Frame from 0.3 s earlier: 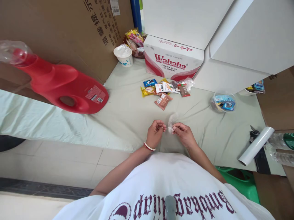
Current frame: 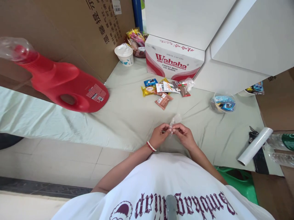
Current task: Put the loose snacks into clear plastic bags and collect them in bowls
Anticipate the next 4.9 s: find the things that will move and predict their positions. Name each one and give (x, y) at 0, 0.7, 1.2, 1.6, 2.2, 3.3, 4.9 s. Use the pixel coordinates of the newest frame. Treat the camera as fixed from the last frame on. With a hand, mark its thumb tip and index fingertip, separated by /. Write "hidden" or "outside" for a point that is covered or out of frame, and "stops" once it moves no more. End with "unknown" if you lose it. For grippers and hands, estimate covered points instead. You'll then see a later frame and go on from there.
white paper cup: (125, 55) (125, 55) (125, 55) (123, 51) (156, 106) (158, 119) hidden
wad of folded plastic bags: (124, 50) (124, 50) (124, 50) (122, 47) (155, 108) (184, 81) (184, 84)
left hand: (172, 129)/(170, 130) (172, 131)/(171, 133) (148, 98)/(147, 101) (131, 56)/(127, 53) (149, 121)/(153, 121) (152, 132)/(157, 132) (132, 77)/(133, 77)
right hand: (173, 130)/(173, 130) (171, 129)/(172, 131) (180, 127)/(180, 124) (173, 132)/(172, 125) (168, 121)/(163, 113) (188, 77)/(192, 77) (213, 133)/(215, 130)

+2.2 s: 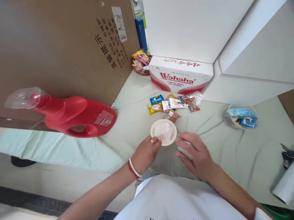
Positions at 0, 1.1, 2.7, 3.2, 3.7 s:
white paper cup: (164, 133) (167, 150) hidden hidden hidden
wad of folded plastic bags: (163, 131) (192, 96) stops
pink plastic bowl: (142, 68) (142, 68) (142, 68) (139, 85) (136, 107)
bunch of assorted snack packets: (141, 60) (141, 60) (141, 60) (139, 78) (137, 102)
left hand: (157, 146)/(162, 145) (161, 160)/(166, 159) (139, 97)/(140, 96) unknown
right hand: (179, 151)/(173, 143) (197, 94)/(201, 92) (234, 155)/(235, 150) stops

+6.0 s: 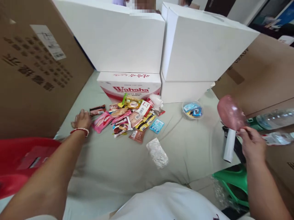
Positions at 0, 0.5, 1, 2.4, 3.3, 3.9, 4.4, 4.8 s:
clear plastic bag: (158, 153) (158, 153) (158, 153) (158, 154) (167, 153) (165, 148) (164, 159) (152, 156)
pink plastic bowl: (231, 113) (218, 115) (208, 117) (204, 123) stops
left hand: (87, 108)/(87, 107) (111, 118)/(110, 115) unknown
right hand: (242, 130)/(241, 129) (217, 125)/(216, 123) (209, 131)/(208, 129) (163, 154)/(165, 152) (177, 148)/(179, 148) (184, 154)/(184, 154) (170, 151)/(167, 147) (158, 160)/(158, 147)

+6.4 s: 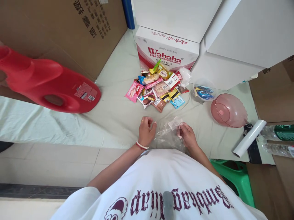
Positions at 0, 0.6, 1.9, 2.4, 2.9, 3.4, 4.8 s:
clear plastic bag: (169, 133) (170, 128) (174, 129) (171, 133) (171, 133) (171, 133) (166, 123)
chocolate pie packet: (148, 98) (148, 98) (148, 98) (148, 98) (145, 98) (166, 125) (165, 126)
left hand: (159, 123)/(157, 123) (153, 124)/(150, 123) (155, 123)/(157, 120) (161, 132)/(157, 118) (163, 135)/(156, 119) (155, 137)/(156, 124) (151, 118)/(149, 120)
right hand: (180, 124)/(179, 128) (190, 123)/(189, 130) (191, 122)/(188, 122) (196, 117)/(196, 115) (149, 101)/(145, 94) (168, 133)/(166, 121) (166, 118)/(164, 119)

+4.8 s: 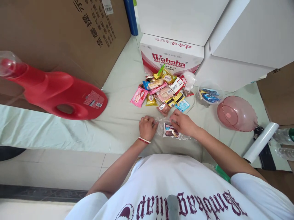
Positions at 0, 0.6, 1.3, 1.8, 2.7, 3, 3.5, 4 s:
clear plastic bag: (172, 129) (174, 131) (174, 129) (222, 91) (210, 90) (207, 90) stops
chocolate pie packet: (171, 131) (174, 131) (173, 128) (221, 92) (210, 90) (207, 90) stops
clear plastic bag: hidden hidden hidden hidden (192, 82) (185, 113) (177, 129) (179, 127)
left hand: (156, 122)/(154, 124) (171, 129)/(175, 129) (176, 130)/(172, 119) (168, 136)/(167, 124) (142, 141)/(142, 139) (161, 129)/(163, 129) (178, 131)/(176, 126) (172, 128)/(169, 129)
right hand: (172, 123)/(169, 124) (179, 132)/(175, 128) (177, 128)/(173, 125) (223, 93)/(225, 88) (197, 82)/(196, 83) (190, 114)/(191, 114) (179, 129)/(178, 130) (189, 125)/(187, 125)

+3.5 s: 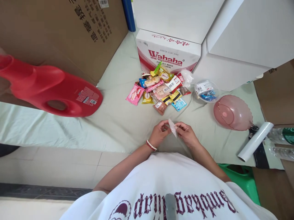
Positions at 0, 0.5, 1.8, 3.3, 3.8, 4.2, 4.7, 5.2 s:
clear plastic bag: (172, 128) (175, 125) (176, 128) (206, 137) (175, 128) (174, 131) (171, 130) (176, 128)
left hand: (174, 129)/(172, 125) (168, 126)/(165, 128) (166, 131)/(163, 129) (197, 144)/(196, 130) (172, 124)/(170, 128) (165, 118)/(163, 124) (163, 117)/(162, 125) (161, 120)/(162, 126)
right hand: (174, 128)/(174, 128) (185, 123)/(183, 123) (179, 127)/(179, 126) (214, 144)/(207, 142) (195, 117)/(184, 120) (182, 120)/(182, 122) (181, 119)/(176, 123) (185, 119)/(185, 124)

